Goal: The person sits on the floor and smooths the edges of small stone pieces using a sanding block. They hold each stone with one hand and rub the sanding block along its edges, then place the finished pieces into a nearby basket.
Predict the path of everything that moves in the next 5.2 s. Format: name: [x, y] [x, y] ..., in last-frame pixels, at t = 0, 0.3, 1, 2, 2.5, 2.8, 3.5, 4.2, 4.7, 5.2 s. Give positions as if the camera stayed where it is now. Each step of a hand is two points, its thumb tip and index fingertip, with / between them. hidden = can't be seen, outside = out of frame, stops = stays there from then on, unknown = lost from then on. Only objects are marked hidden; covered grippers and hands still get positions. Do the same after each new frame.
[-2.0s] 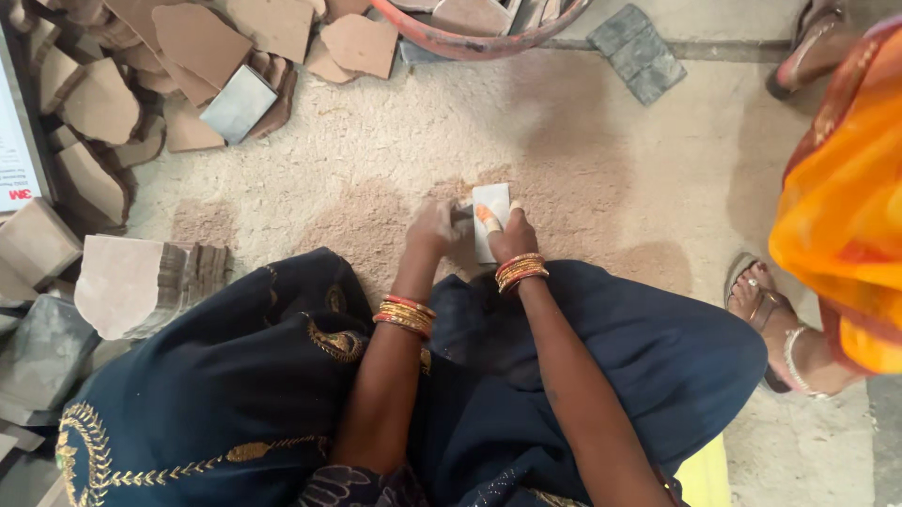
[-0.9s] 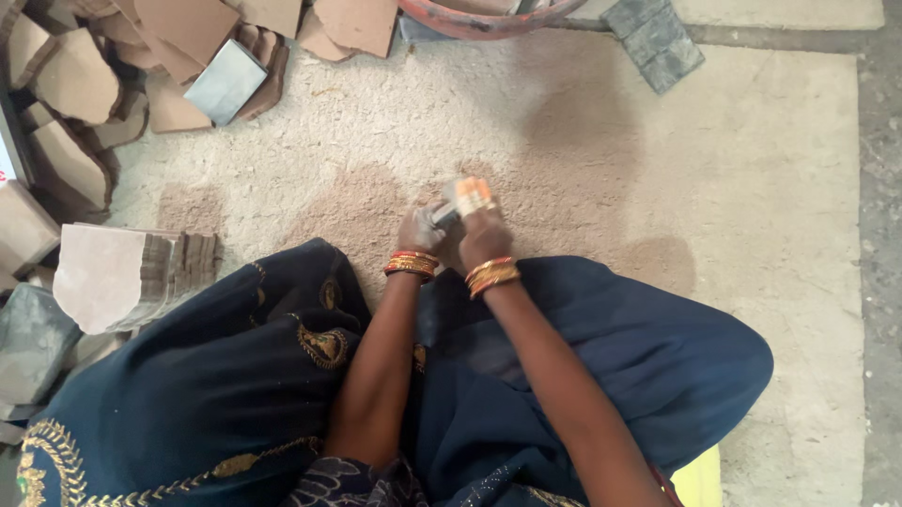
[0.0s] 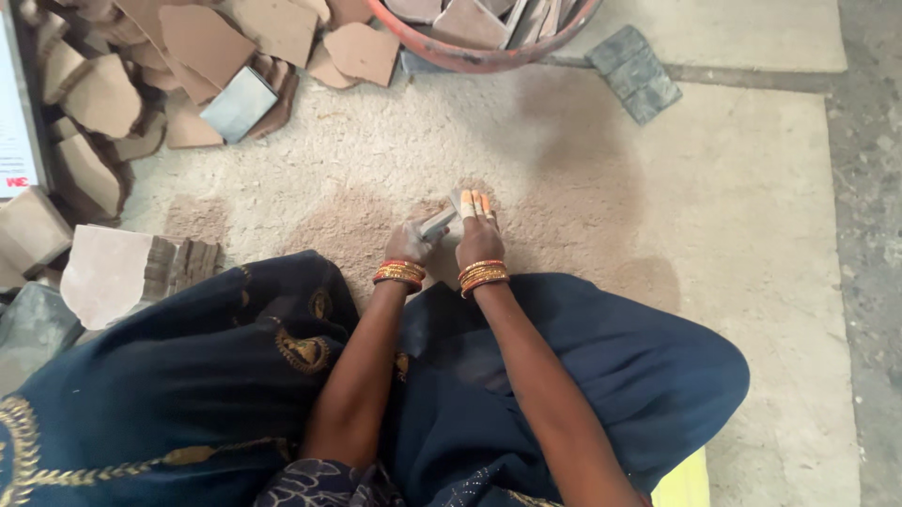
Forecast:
pale grey sanding block: [464, 206] [423, 196] [380, 191] [383, 195] [387, 194] [378, 208] [367, 211] [358, 239] [431, 207] [399, 224]
small flat stone piece: [437, 223] [402, 206] [355, 221] [360, 221] [363, 218] [359, 223] [354, 217] [351, 249] [363, 229] [366, 233]
left hand: [447, 229]/[441, 213] [420, 203]/[413, 187] [361, 231]/[359, 203] [371, 221]/[365, 206] [374, 221]/[371, 212] [370, 219]/[367, 209] [368, 228]/[361, 221] [364, 251]/[358, 246] [374, 230]/[365, 218] [353, 251]/[348, 240]
right hand: [472, 230]/[468, 189] [440, 220]/[430, 180] [395, 218]/[391, 216] [391, 217]/[394, 213] [391, 216]/[394, 213] [378, 225]/[383, 225] [389, 235]/[384, 225] [377, 257]/[362, 235] [429, 224]/[438, 211] [392, 219]/[402, 208]

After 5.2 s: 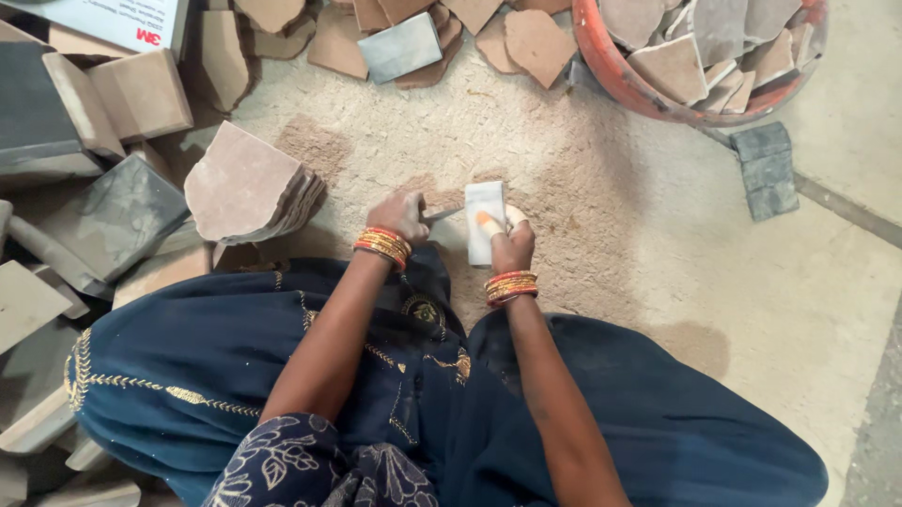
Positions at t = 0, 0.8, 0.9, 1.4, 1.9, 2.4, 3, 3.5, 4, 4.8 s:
pale grey sanding block: [485, 221] [459, 184] [462, 192] [493, 243] [473, 233] [471, 228] [461, 203] [471, 209] [470, 217] [486, 241]
small flat stone piece: [441, 214] [437, 226] [439, 225] [433, 220] [431, 224] [428, 226] [428, 229] [435, 228] [437, 222] [443, 220]
left hand: [423, 227]/[420, 214] [425, 241]/[421, 237] [427, 240]/[420, 236] [420, 232]/[414, 226] [417, 240]/[409, 234] [414, 239]/[408, 235] [422, 240]/[414, 238] [425, 238]/[418, 238] stops
right hand: [482, 214]/[492, 206] [466, 204]/[479, 192] [469, 219]/[479, 207] [490, 230]/[490, 228] [464, 212]/[469, 218] [459, 207]/[470, 213] [445, 191]/[467, 197] [456, 201]/[486, 201] [474, 221]/[487, 214] [482, 217]/[482, 230]

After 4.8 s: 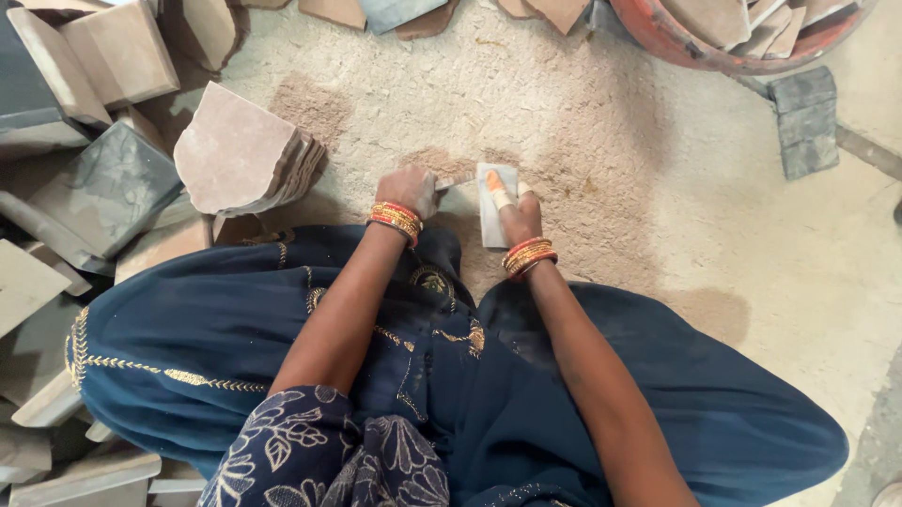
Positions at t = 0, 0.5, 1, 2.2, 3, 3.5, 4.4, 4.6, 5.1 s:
pale grey sanding block: [496, 204] [478, 184] [479, 189] [473, 160] [476, 168] [481, 169] [485, 187] [486, 167] [463, 161]
right hand: [492, 178]/[492, 192] [468, 159]/[486, 174] [476, 178]/[499, 184] [474, 157]/[497, 146] [479, 171]/[496, 170] [484, 175]/[501, 177] [483, 180]/[504, 185] [484, 164]/[507, 169] [465, 160]/[487, 161]

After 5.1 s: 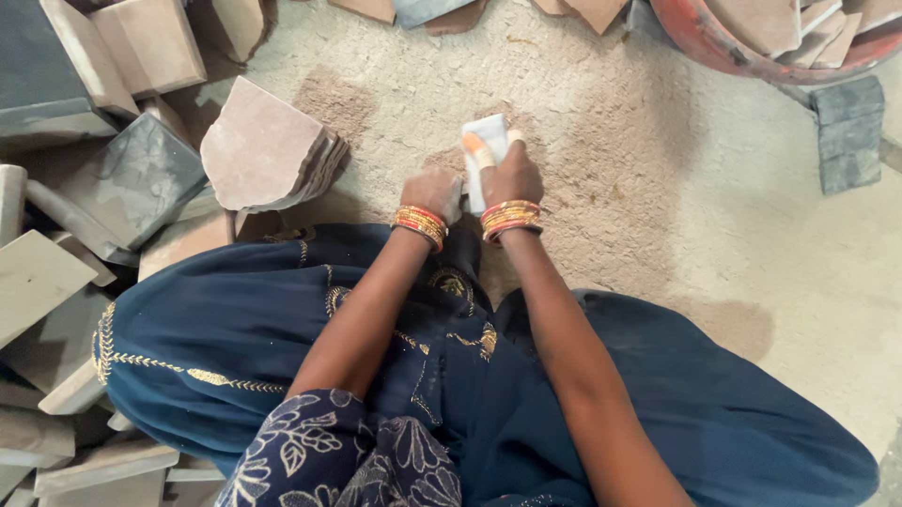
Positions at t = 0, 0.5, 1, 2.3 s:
pale grey sanding block: [483, 159] [505, 166] [530, 198] [510, 199]
right hand: [486, 158]/[508, 160] [513, 172]/[526, 170] [518, 179]/[539, 190] [507, 187]/[526, 190]

